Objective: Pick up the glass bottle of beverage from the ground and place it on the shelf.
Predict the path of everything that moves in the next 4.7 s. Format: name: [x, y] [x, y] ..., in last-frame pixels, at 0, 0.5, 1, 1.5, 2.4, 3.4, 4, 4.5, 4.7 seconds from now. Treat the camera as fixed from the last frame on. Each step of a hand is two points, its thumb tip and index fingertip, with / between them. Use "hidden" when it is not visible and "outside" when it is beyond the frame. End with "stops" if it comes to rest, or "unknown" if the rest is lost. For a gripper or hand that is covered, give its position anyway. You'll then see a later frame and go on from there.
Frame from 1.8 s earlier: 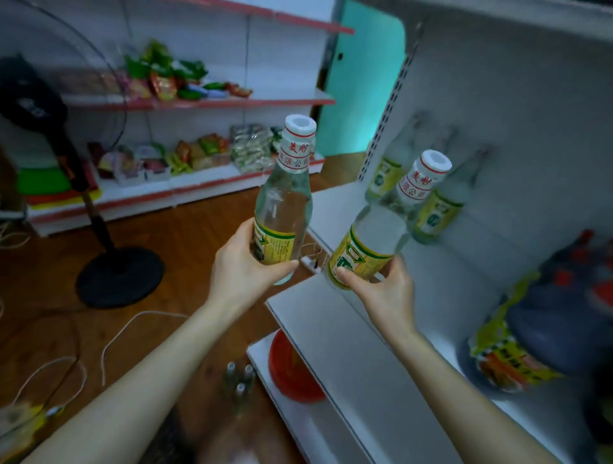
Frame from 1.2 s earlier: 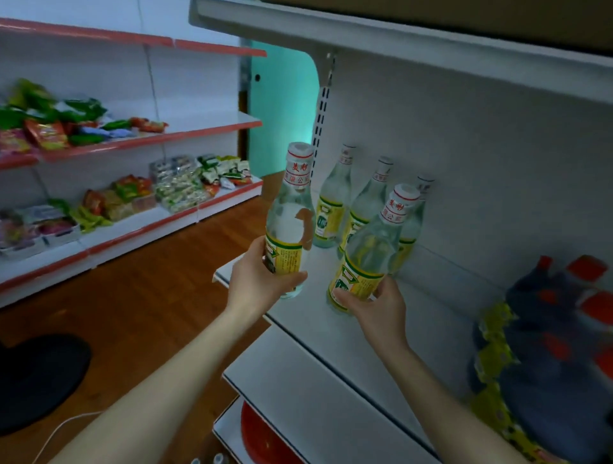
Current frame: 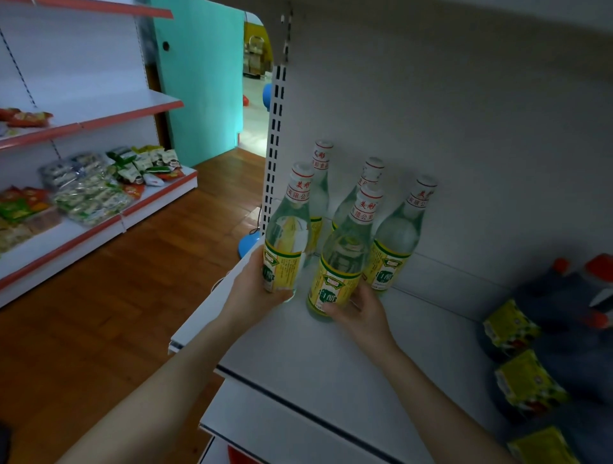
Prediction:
clear glass bottle with yellow label: [287, 234] [300, 229] [305, 225] [306, 225] [308, 225] [300, 222] [282, 217] stops
clear glass bottle with yellow label: [343, 258] [350, 255] [356, 249] [351, 247] [351, 247] [342, 241] [316, 224] stops
left hand: [295, 290]/[279, 247] [304, 281]/[287, 244] [304, 279]/[288, 243] [303, 278]/[287, 241] [302, 280]/[287, 239] [305, 283]/[282, 242] outside/[147, 438] outside outside
right hand: [321, 307]/[335, 277] [316, 301]/[337, 271] [321, 295]/[342, 269] [315, 292]/[333, 265] [316, 292]/[331, 265] [313, 291]/[333, 265] [305, 386]/[309, 335] outside outside

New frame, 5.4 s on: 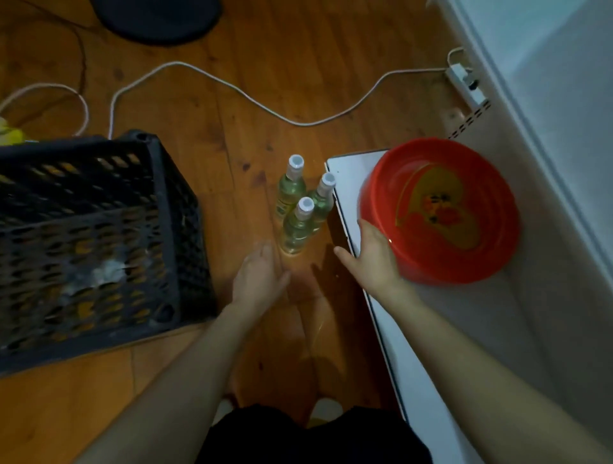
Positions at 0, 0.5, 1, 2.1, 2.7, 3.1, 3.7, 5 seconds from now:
clear glass bottle with yellow label: [298, 227] [297, 222] [276, 229] hidden hidden hidden hidden hidden
left hand: [292, 268]/[268, 237] [305, 244]/[286, 211] [293, 251]/[267, 222] unknown
right hand: [336, 248]/[359, 218] [314, 219]/[335, 186] [313, 228]/[332, 202] unknown

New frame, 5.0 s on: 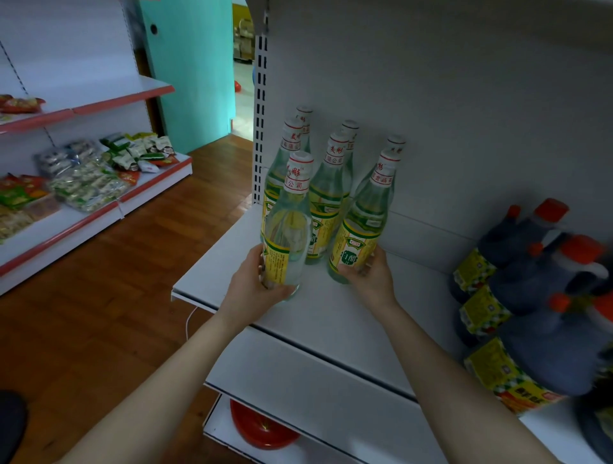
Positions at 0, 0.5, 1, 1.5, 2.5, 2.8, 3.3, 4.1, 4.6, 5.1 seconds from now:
clear glass bottle with yellow label: [287, 230] [288, 229] [288, 228] [265, 218] [257, 206] [265, 205] [269, 204] [268, 207] [265, 207] [259, 219]
clear glass bottle with yellow label: [363, 220] [365, 218] [362, 216] [364, 216] [369, 220] [370, 220] [371, 219] [372, 220] [367, 219] [349, 222]
left hand: [296, 284]/[277, 244] [296, 283]/[277, 244] [297, 282]/[277, 243] [277, 271]/[256, 230] [271, 254]/[245, 220] [277, 256]/[255, 221] [277, 258]/[255, 226] [275, 261]/[255, 237] [278, 265]/[253, 241] [262, 357]/[221, 325]
right hand: [336, 267]/[360, 244] [339, 262]/[360, 239] [336, 262]/[357, 238] [337, 262]/[357, 238] [343, 264]/[358, 243] [343, 265]/[358, 242] [343, 265]/[360, 243] [341, 273]/[357, 253] [341, 275]/[355, 256] [338, 309]/[347, 289]

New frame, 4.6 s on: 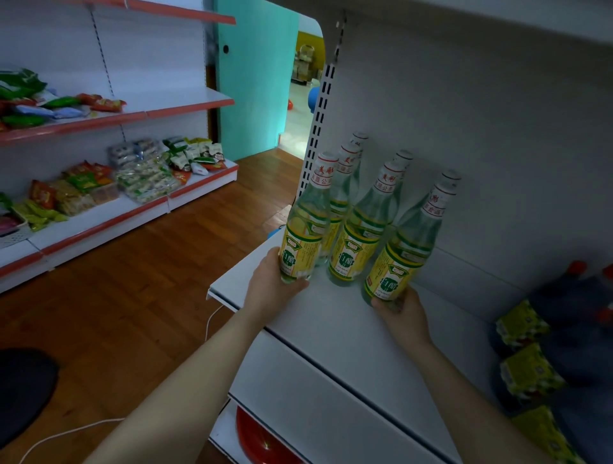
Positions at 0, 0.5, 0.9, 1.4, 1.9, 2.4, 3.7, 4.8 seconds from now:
clear glass bottle with yellow label: hidden outside outside outside outside outside outside [365, 258]
left hand: [311, 281]/[290, 254] [286, 371]/[252, 331] outside outside outside outside outside [311, 333]/[278, 280]
right hand: [372, 302]/[389, 285] [366, 338]/[378, 318] [240, 462]/[247, 390] outside/[208, 463] outside outside outside/[138, 440] [345, 264]/[367, 236]

